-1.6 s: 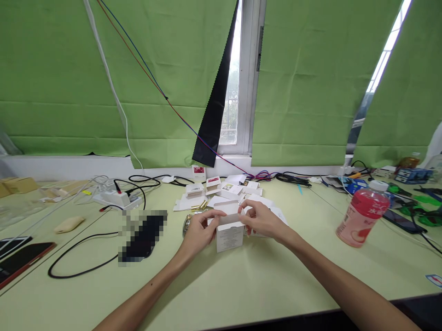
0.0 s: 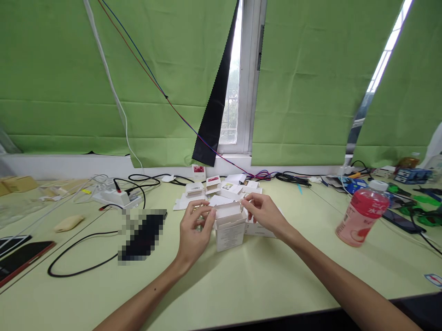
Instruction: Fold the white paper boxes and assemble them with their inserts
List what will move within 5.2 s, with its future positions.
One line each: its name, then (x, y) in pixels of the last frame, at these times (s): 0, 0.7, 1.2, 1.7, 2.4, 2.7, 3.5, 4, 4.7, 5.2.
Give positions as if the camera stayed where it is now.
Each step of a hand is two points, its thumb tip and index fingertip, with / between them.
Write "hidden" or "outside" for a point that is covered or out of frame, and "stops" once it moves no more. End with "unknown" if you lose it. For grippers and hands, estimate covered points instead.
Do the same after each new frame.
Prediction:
left hand: (215, 211)/(217, 213) (219, 214)/(221, 221) (221, 215)/(223, 219) (222, 216)/(224, 219) (222, 217)/(224, 219) (220, 217)/(224, 218) (218, 219)/(224, 218) (216, 219)/(223, 218) (218, 214)/(222, 214) (216, 214)/(221, 211)
right hand: (241, 201)/(243, 209) (237, 206)/(238, 217) (239, 209)/(239, 217) (244, 213)/(241, 212) (239, 214)/(242, 214) (238, 214)/(242, 214) (235, 215)/(242, 215) (236, 216)/(242, 215) (238, 213)/(242, 214) (238, 212)/(242, 213)

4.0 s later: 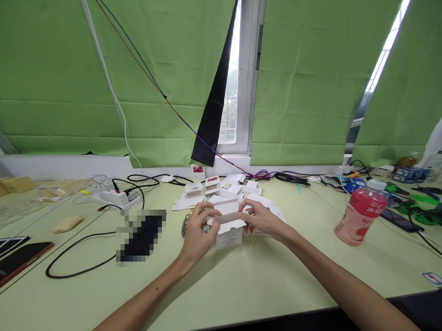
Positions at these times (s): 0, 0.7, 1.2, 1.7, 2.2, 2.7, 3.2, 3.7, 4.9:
white paper box with flower picture: (229, 229) (229, 228) (229, 227) (229, 225) (229, 225) (229, 225) (228, 220) (243, 194) (245, 219)
left hand: (215, 220)/(222, 218) (217, 215)/(221, 214) (215, 214)/(220, 211) (210, 212)/(213, 208) (228, 254)/(234, 253) (245, 265)/(239, 275) (243, 266)/(236, 276) stops
right hand: (235, 216)/(241, 215) (237, 213)/(241, 214) (237, 212)/(241, 213) (238, 201)/(242, 210) (251, 188)/(253, 197) (236, 222)/(235, 191) (234, 225)/(231, 191) (251, 201)/(244, 181) (259, 227)/(242, 209)

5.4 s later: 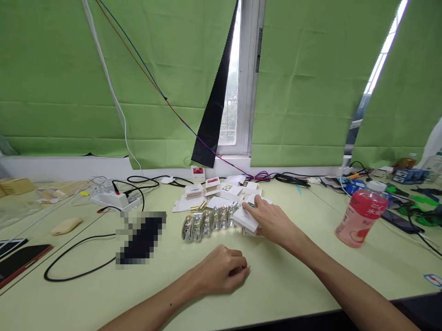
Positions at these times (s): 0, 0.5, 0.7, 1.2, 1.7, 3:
white paper box with flower picture: (246, 218) (245, 215) (244, 215) (252, 210) stops
white paper box with flower picture: (194, 194) (194, 194) (194, 194) (194, 194) (195, 189) (199, 178)
left hand: (243, 270)/(236, 280) (244, 267)/(234, 279) (230, 243)/(224, 261) (204, 201)/(202, 213) (195, 192)/(197, 189) (192, 183)/(196, 178)
right hand: (260, 228)/(246, 209) (266, 232)/(245, 205) (268, 228)/(244, 211) (221, 255)/(224, 256) stops

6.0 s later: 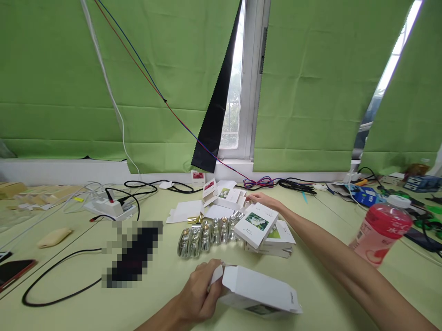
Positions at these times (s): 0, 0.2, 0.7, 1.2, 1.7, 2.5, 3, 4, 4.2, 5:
white paper box with flower picture: (256, 224) (256, 224) (256, 224) (254, 227) (252, 225) (257, 215) (259, 219) stops
white paper box with flower picture: (257, 291) (257, 291) (255, 282) (255, 288) (257, 291) (257, 289) (246, 268) (238, 259) (242, 258) (245, 270)
left hand: (217, 278)/(226, 277) (220, 276)/(229, 274) (221, 263)/(227, 270) (223, 268)/(230, 273) (223, 271)/(226, 281) (224, 268)/(228, 275) (221, 247)/(224, 257) (216, 244)/(221, 232) (216, 244)/(216, 227) (222, 253)/(224, 243)

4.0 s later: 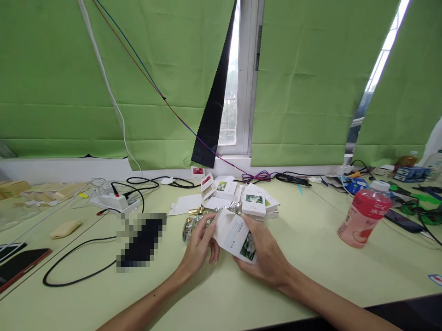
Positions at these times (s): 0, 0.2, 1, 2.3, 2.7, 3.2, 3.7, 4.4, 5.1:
white paper box with flower picture: (236, 236) (239, 235) (243, 244) (248, 251) (245, 257) (245, 262) (247, 263) (247, 265) (248, 266)
left hand: (217, 223)/(221, 216) (217, 223)/(217, 211) (222, 230)/(224, 224) (224, 238)/(231, 230) (222, 229)/(231, 226) (226, 229)/(227, 231) (227, 229)/(230, 232) (224, 235)/(223, 238) (226, 234)/(231, 232)
right hand: (239, 253)/(243, 217) (240, 253)/(246, 214) (243, 244)/(248, 212) (255, 233)/(247, 221) (252, 235)/(246, 224) (250, 239)/(244, 226) (252, 235)/(244, 225) stops

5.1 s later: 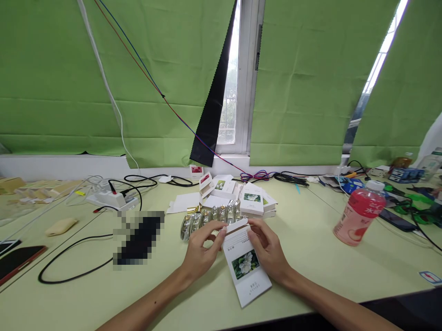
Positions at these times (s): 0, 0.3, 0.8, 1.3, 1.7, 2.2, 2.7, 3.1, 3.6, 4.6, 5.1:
left hand: (224, 231)/(229, 229) (224, 232)/(229, 232) (224, 233)/(231, 235) (230, 241)/(235, 230) (229, 241)/(234, 231) (228, 240)/(235, 231) (228, 238)/(234, 231) (227, 235)/(234, 230) (227, 234)/(234, 226) (230, 240)/(233, 224) (230, 241)/(234, 226)
right hand: (250, 232)/(244, 225) (250, 232)/(245, 225) (250, 232)/(245, 227) (251, 231)/(245, 226) (251, 231)/(246, 226) (251, 232)/(245, 226) (250, 231)/(244, 225) (249, 232)/(246, 215) (249, 233)/(242, 221) (254, 235)/(247, 224) (255, 239)/(247, 224)

